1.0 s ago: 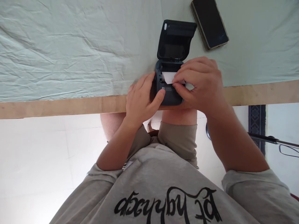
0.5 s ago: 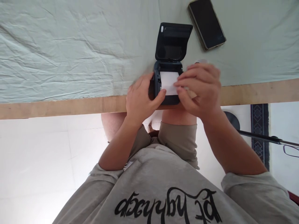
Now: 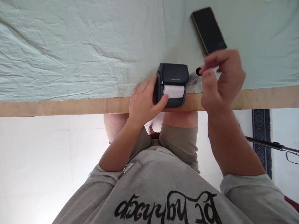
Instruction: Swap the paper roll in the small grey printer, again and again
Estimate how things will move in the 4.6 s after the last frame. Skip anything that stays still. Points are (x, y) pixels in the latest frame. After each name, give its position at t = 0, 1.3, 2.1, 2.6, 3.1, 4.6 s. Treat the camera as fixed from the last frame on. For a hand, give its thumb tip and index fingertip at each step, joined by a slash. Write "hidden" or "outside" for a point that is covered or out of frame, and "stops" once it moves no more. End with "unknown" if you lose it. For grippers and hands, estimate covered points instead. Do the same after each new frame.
left hand: (165, 95)/(159, 79) (171, 94)/(168, 80) (176, 102)/(163, 77) (178, 103)/(159, 75) (176, 101)/(160, 73) (175, 101)/(161, 73)
right hand: (203, 70)/(197, 67) (181, 80)/(191, 98) (182, 78)/(188, 97) (175, 78)/(189, 93) unknown

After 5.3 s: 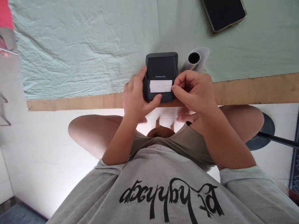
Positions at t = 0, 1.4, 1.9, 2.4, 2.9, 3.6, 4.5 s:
white paper roll with narrow core: hidden hidden hidden hidden hidden (158, 73) (221, 43)
left hand: (163, 97)/(147, 67) (163, 95)/(146, 68) (162, 105)/(147, 74) (163, 105)/(150, 73) (156, 94)/(147, 73) (154, 95)/(149, 73) (141, 94)/(148, 71)
right hand: (171, 90)/(176, 91) (171, 87)/(177, 92) (170, 81)/(181, 92) (168, 73)/(184, 90) (169, 79)/(185, 85) (168, 72)/(165, 68) (195, 51)/(201, 53)

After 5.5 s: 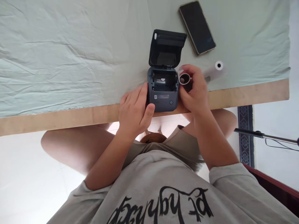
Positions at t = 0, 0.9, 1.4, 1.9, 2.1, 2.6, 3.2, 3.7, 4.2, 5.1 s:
thin paper roll with wide black core: (185, 80) (185, 76) (191, 76) (178, 78) (169, 79) (166, 77) (163, 86) (163, 88) hidden hidden
left hand: (154, 106)/(149, 84) (154, 106)/(149, 84) (155, 106)/(150, 84) (156, 106)/(149, 85) (156, 106)/(150, 85) (155, 106)/(149, 85) (160, 89)/(151, 67) (160, 95)/(151, 64) (159, 85)/(154, 66) (157, 92)/(153, 73)
right hand: (178, 86)/(180, 71) (179, 85)/(182, 67) (187, 83)/(192, 64) unknown

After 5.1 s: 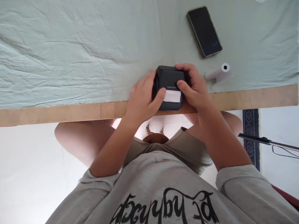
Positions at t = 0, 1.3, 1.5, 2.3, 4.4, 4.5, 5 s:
white paper roll with narrow core: (219, 72) hidden hidden hidden (220, 71) (221, 69) (175, 74)
thin paper roll with wide black core: hidden (170, 83) (170, 83) (220, 76) (197, 76) stops
left hand: (163, 90)/(160, 72) (170, 103)/(157, 81) (170, 103)/(157, 81) (159, 102)/(156, 82) (163, 99)/(157, 80) (165, 99)/(157, 80) (164, 100)/(154, 81)
right hand: (177, 83)/(174, 69) (184, 72)/(189, 64) (183, 67)/(185, 64) (214, 75)/(207, 66) (212, 76)/(228, 57) (216, 72)/(232, 58) (180, 81)/(174, 74)

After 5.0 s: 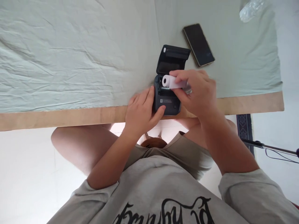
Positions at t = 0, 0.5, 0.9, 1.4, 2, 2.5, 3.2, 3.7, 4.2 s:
white paper roll with narrow core: (174, 82) (170, 91) (170, 92) (170, 92) hidden hidden hidden hidden hidden
left hand: (164, 105)/(154, 87) (162, 99)/(155, 86) (164, 103)/(157, 86) (165, 103)/(157, 86) (165, 104)/(160, 85) (167, 108)/(164, 91) (167, 116)/(155, 88) stops
right hand: (179, 87)/(173, 82) (173, 98)/(171, 101) (179, 89)/(180, 71) (183, 80)/(188, 50) (187, 88)/(187, 107) (175, 88)/(185, 107) (185, 85)/(186, 106) (185, 87)/(186, 106) (182, 91)/(185, 106)

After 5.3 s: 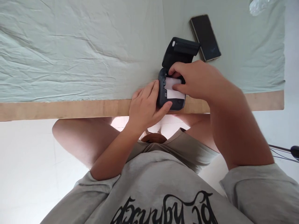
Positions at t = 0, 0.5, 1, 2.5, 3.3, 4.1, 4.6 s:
white paper roll with narrow core: (173, 83) (234, 62) hidden (224, 77) (224, 77) (224, 77) hidden
thin paper roll with wide black core: (198, 78) (198, 78) (198, 78) (198, 81) (201, 80) (198, 85) (204, 76)
right hand: (176, 87)/(170, 79) (222, 74)/(222, 57) unknown

